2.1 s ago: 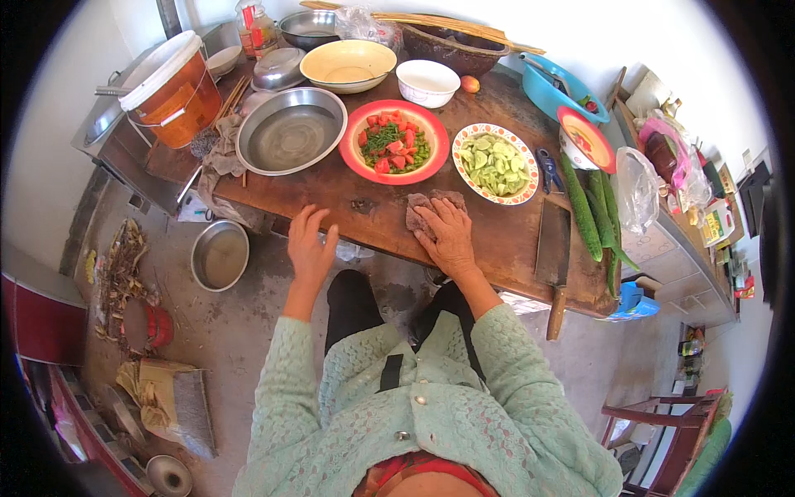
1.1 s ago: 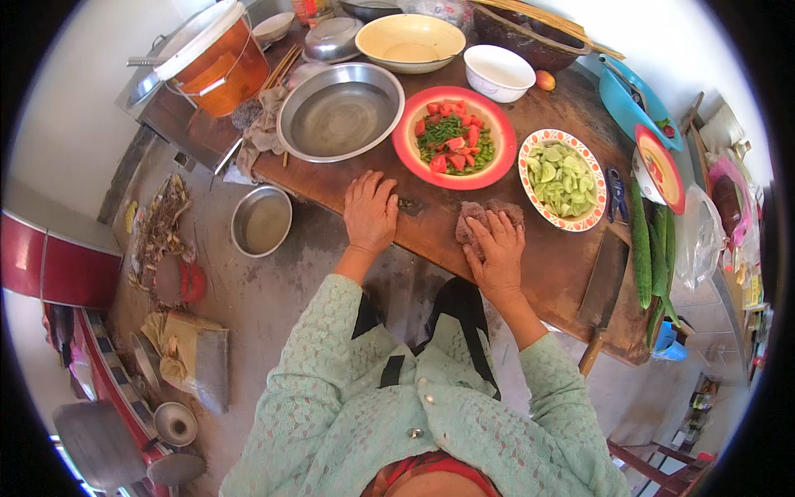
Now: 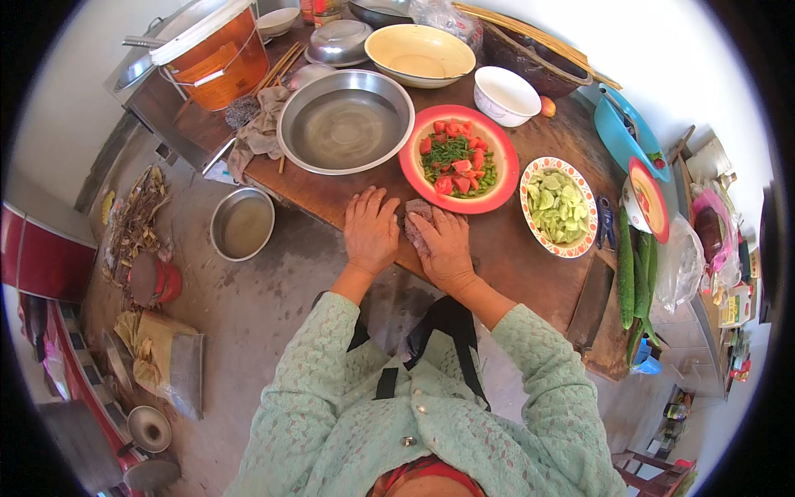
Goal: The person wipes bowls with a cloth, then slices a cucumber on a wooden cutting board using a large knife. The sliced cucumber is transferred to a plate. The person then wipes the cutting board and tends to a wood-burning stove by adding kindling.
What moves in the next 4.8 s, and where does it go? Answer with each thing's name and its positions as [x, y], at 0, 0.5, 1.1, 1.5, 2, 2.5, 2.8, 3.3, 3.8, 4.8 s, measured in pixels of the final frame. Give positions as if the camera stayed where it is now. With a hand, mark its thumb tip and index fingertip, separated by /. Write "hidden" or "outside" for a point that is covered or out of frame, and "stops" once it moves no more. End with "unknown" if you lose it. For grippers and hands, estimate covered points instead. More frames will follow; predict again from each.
small brown wiping cloth: [419, 221] [418, 225] [424, 227] [434, 230] [447, 269] [458, 253] [457, 249] [451, 258] [421, 285] [396, 268]
left hand: [394, 218]/[394, 200] [393, 223]/[394, 202] [398, 226]/[398, 205] [401, 225]/[400, 204] [405, 243]/[405, 221] [421, 248]/[414, 220] [396, 259]/[392, 240] [394, 259]/[388, 233] [416, 259]/[402, 223] [265, 414]/[265, 411]
right hand: [421, 241]/[416, 214] [420, 243]/[416, 218] [423, 246]/[416, 221] [431, 249]/[420, 219] [435, 268]/[427, 244] [436, 261]/[432, 234] [439, 267]/[433, 235] [436, 260]/[428, 239] [413, 241]/[391, 244] [419, 257]/[393, 215]

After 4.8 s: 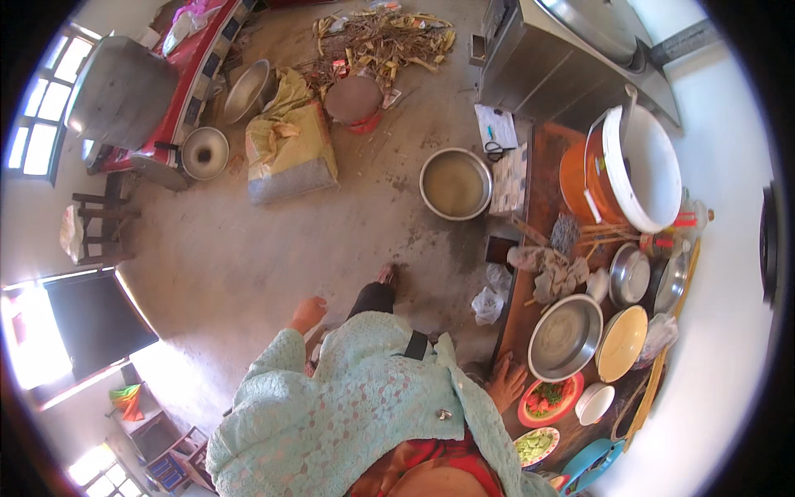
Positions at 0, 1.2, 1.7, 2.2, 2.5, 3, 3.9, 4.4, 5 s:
left hand: [323, 308]/[323, 302] [297, 239]/[298, 240] [293, 180]/[294, 181] [292, 166]/[293, 169] [308, 134]/[308, 139] [340, 67]/[339, 70] [365, 42]/[365, 44] [350, 53]/[349, 58] [344, 92]/[350, 90]
right hand: [486, 382]/[509, 361] [474, 293]/[484, 289] [465, 255]/[475, 258] [457, 201]/[463, 209] [459, 186]/[465, 199] [527, 95]/[515, 104] [544, 75]/[540, 81] [579, 82]/[566, 94] [584, 51]/[598, 79]

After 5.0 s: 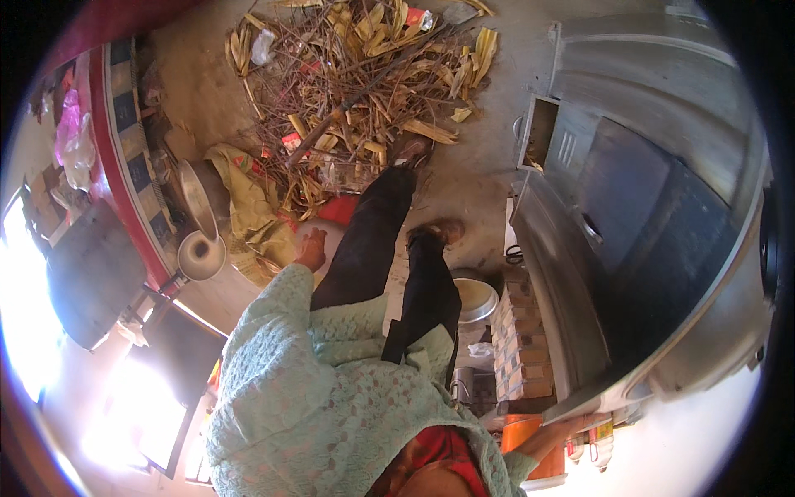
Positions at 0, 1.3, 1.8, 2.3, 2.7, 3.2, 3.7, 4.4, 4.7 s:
metal stove firebox door: [621, 193] [621, 193] [621, 193] [621, 193] [621, 193] [616, 208] [539, 151] stops
left hand: [318, 255]/[325, 234] [336, 222]/[342, 213] [326, 193]/[332, 187] [322, 187]/[328, 183] [450, 155]/[454, 147] [598, 213]/[603, 200] [542, 100]/[551, 88] [332, 126]/[319, 114] [333, 144]/[328, 136]
right hand: [607, 414]/[602, 410] [563, 363]/[572, 369] [621, 410]/[627, 393] [582, 395]/[592, 373] [422, 288]/[448, 285] [423, 291]/[445, 284] [426, 295]/[448, 288] [433, 295]/[456, 285] [432, 294]/[456, 284]

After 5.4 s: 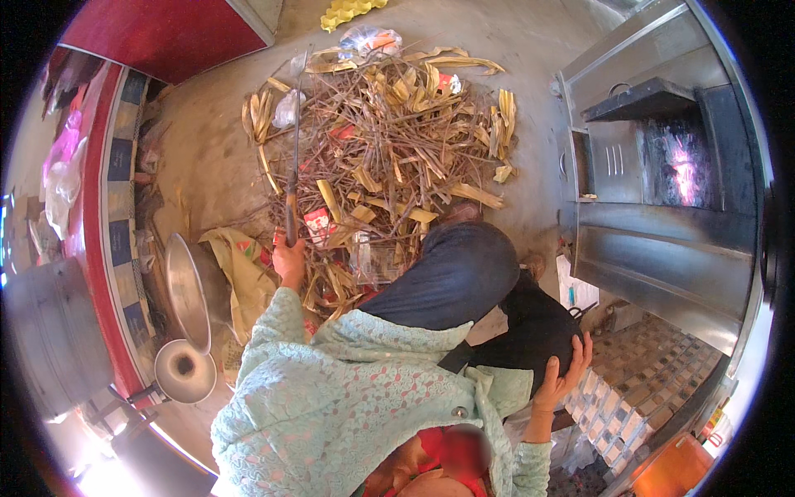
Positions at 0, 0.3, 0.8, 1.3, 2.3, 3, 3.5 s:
long fire shovel with wooden handle: [294, 168] [299, 162] [288, 146] stops
bunch of dry kindling sticks: hidden hidden [385, 143] [353, 143] [306, 91] [358, 135] [371, 139]
left hand: [301, 240]/[288, 235] [313, 217]/[299, 205] [396, 164]/[357, 151] [352, 169]/[335, 169] [300, 75]/[307, 71] [358, 160]/[357, 123] [366, 182]/[376, 141]
right hand: [556, 357]/[577, 337] [557, 361]/[576, 342] [560, 365]/[578, 348] [559, 360]/[577, 340] [566, 328]/[585, 307] [388, 211]/[394, 189] [403, 190]/[398, 185]

